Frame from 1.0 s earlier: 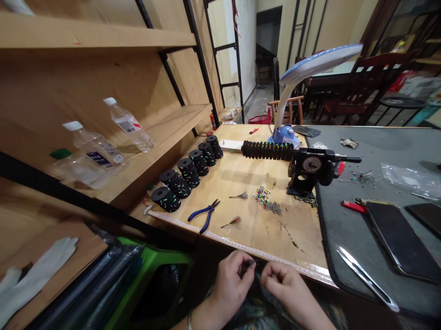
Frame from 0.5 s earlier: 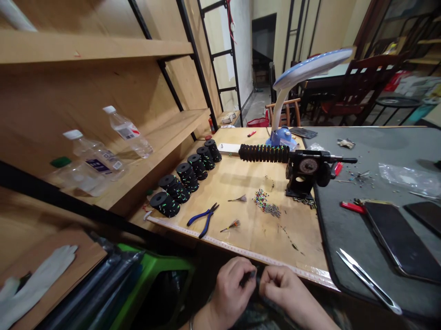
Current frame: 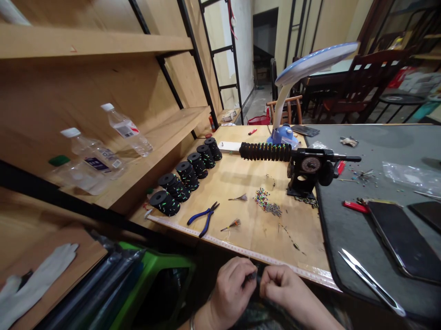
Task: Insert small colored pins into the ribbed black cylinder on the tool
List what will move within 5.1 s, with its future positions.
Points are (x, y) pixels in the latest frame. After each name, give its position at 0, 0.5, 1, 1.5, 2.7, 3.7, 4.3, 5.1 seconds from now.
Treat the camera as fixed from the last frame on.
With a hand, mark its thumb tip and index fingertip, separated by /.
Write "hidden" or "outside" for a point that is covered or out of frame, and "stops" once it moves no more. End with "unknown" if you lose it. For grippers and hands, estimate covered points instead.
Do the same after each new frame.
bundle of wire pins with pale beads: (252, 275) (254, 276) (256, 278) (256, 278) (250, 260) (258, 257) (245, 240) (247, 242)
thin fishing line rig: hidden (259, 268) (262, 267) (266, 264) (263, 268) (281, 265) (268, 241) (265, 245)
left hand: (249, 274)/(257, 275) (250, 275)/(258, 277) (253, 278)/(262, 281) (258, 279)/(261, 281) (260, 265)/(261, 265) (276, 262)/(273, 260) (263, 239)/(260, 244) (263, 240)/(264, 246)
right hand: (267, 292)/(266, 295) (266, 283)/(268, 286) (262, 271)/(260, 268) (266, 261)/(267, 268) (265, 270)/(266, 277) (281, 263)/(289, 276) (279, 243)/(269, 244) (266, 246)/(272, 257)

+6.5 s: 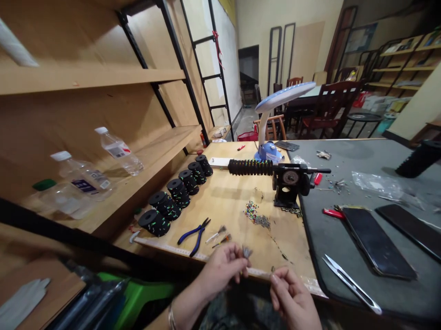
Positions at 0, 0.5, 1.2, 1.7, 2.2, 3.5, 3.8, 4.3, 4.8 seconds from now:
bundle of wire pins with dark beads: (246, 254) (255, 284) (257, 283) (246, 289) (246, 292) (247, 292) (247, 292) (251, 299) (252, 302)
thin fishing line rig: (271, 274) (261, 285) (262, 285) (262, 294) (261, 301) (260, 298) (261, 298) (261, 296) (262, 293)
left hand: (250, 257)/(244, 258) (263, 292)/(253, 295) (264, 294)/(255, 291) (260, 293)/(252, 298) (259, 294)/(251, 299) (256, 296)/(254, 302) (256, 295)/(254, 301) (255, 301)/(255, 309) (256, 306)/(255, 313)
right hand: (271, 271)/(271, 283) (260, 283)/(262, 294) (262, 282)/(263, 292) (263, 291)/(266, 306) (261, 297)/(266, 315) (259, 294)/(267, 313) (260, 295)/(268, 314) (260, 290)/(264, 306) (263, 285)/(264, 297)

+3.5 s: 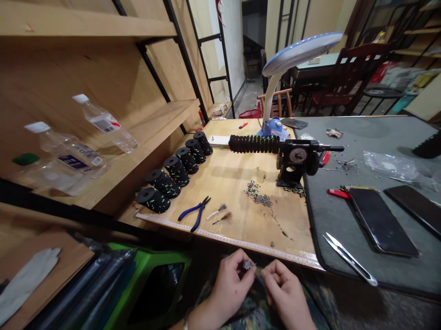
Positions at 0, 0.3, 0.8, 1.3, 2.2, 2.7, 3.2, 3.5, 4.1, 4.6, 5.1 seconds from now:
bundle of wire pins with dark beads: (247, 264) (247, 264) (250, 270) (252, 273) (249, 267) (241, 265) (221, 254) (215, 251) (222, 254) (228, 245) (210, 185)
thin fishing line rig: (260, 270) (260, 269) (260, 268) (262, 265) (263, 264) (254, 267) (255, 252) (255, 246) (255, 250) (248, 253) (264, 248)
left hand: (256, 267)/(253, 272) (255, 267)/(253, 272) (255, 271)/(254, 278) (255, 276)/(254, 281) (257, 272)/(257, 278) (251, 267)/(253, 273) (238, 262)/(232, 267) (231, 258)/(227, 264) (241, 257)/(236, 267) (239, 247)/(238, 250) (209, 189)/(212, 188)
right hand: (259, 267)/(266, 281) (260, 268)/(267, 282) (260, 264)/(263, 276) (263, 259)/(263, 269) (265, 259)/(266, 269) (255, 269)/(257, 279) (264, 244)/(262, 249) (267, 235)/(263, 238) (270, 259)/(262, 244) (254, 261)/(254, 270) (266, 245)/(265, 254)

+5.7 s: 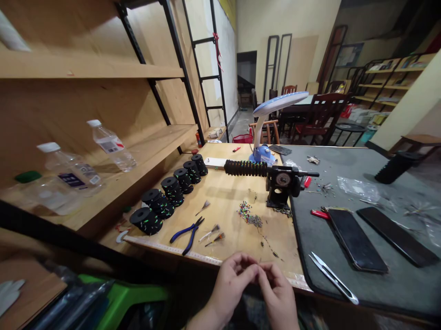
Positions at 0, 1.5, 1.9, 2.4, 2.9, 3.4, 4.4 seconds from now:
silver thread snips: (333, 278) (275, 287) (272, 284) (274, 289) (326, 266) (319, 264) (319, 264)
thin fishing line rig: (259, 265) (265, 277) (266, 280) (270, 287) (248, 270) (234, 265) (213, 266)
left hand: (261, 265)/(256, 266) (263, 274)/(264, 280) (264, 277)/(266, 285) (268, 287)/(271, 298) (249, 267)/(246, 274) (232, 262)/(232, 269) (205, 283)/(211, 277)
right hand: (257, 267)/(254, 274) (280, 285)/(270, 306) (276, 284)/(268, 305) (278, 289)/(274, 312) (320, 265)/(324, 265) (233, 266)/(233, 275) (218, 258)/(218, 266)

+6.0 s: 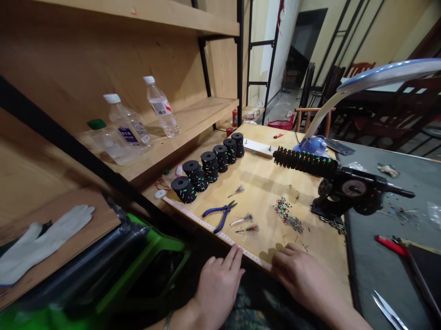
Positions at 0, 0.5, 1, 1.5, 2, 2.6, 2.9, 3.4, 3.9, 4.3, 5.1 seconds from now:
thin fishing line rig: (256, 258) (258, 261) (258, 262) (258, 261) (259, 259) (266, 265) (275, 269) (275, 266) (277, 266) (275, 260) (276, 247)
left hand: (238, 265)/(242, 249) (240, 264)/(242, 250) (240, 264)/(241, 250) (237, 267)/(241, 249) (238, 271)/(241, 248) (251, 264)/(257, 253) (273, 268)/(275, 274) (271, 263)/(271, 274) (272, 262)/(272, 273) (272, 258)/(270, 271) (265, 246)/(260, 259)
right hand: (276, 263)/(279, 275) (281, 265)/(282, 277) (282, 266)/(282, 277) (283, 266)/(283, 279) (281, 267)/(282, 279) (283, 266)/(280, 276) (280, 268)/(277, 276) (282, 267)/(281, 277) (285, 266)/(280, 273) (284, 266)/(278, 270) (301, 254)/(292, 257)

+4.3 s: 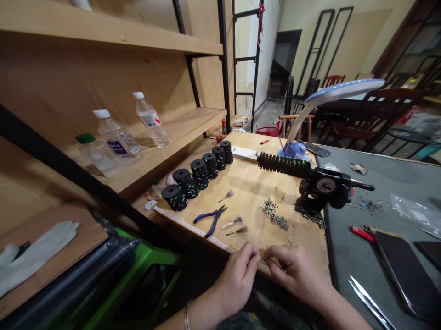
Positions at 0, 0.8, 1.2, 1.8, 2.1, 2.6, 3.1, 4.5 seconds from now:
thin fishing line rig: (262, 257) (262, 244) (263, 246) (267, 241) (274, 229) (286, 231) (287, 236) (295, 233)
left hand: (259, 255)/(257, 266) (252, 243)/(248, 256) (250, 242)/(247, 256) (252, 242)/(254, 250) (268, 243)/(272, 235) (283, 235)/(281, 240) (278, 243)/(279, 248) (295, 239)/(292, 238)
right hand: (270, 261)/(265, 265) (284, 248)/(277, 252) (287, 248)/(280, 253) (285, 239)/(287, 249) (287, 234)/(277, 235) (293, 230)/(291, 237) (301, 225)/(304, 236) (302, 227)/(306, 237)

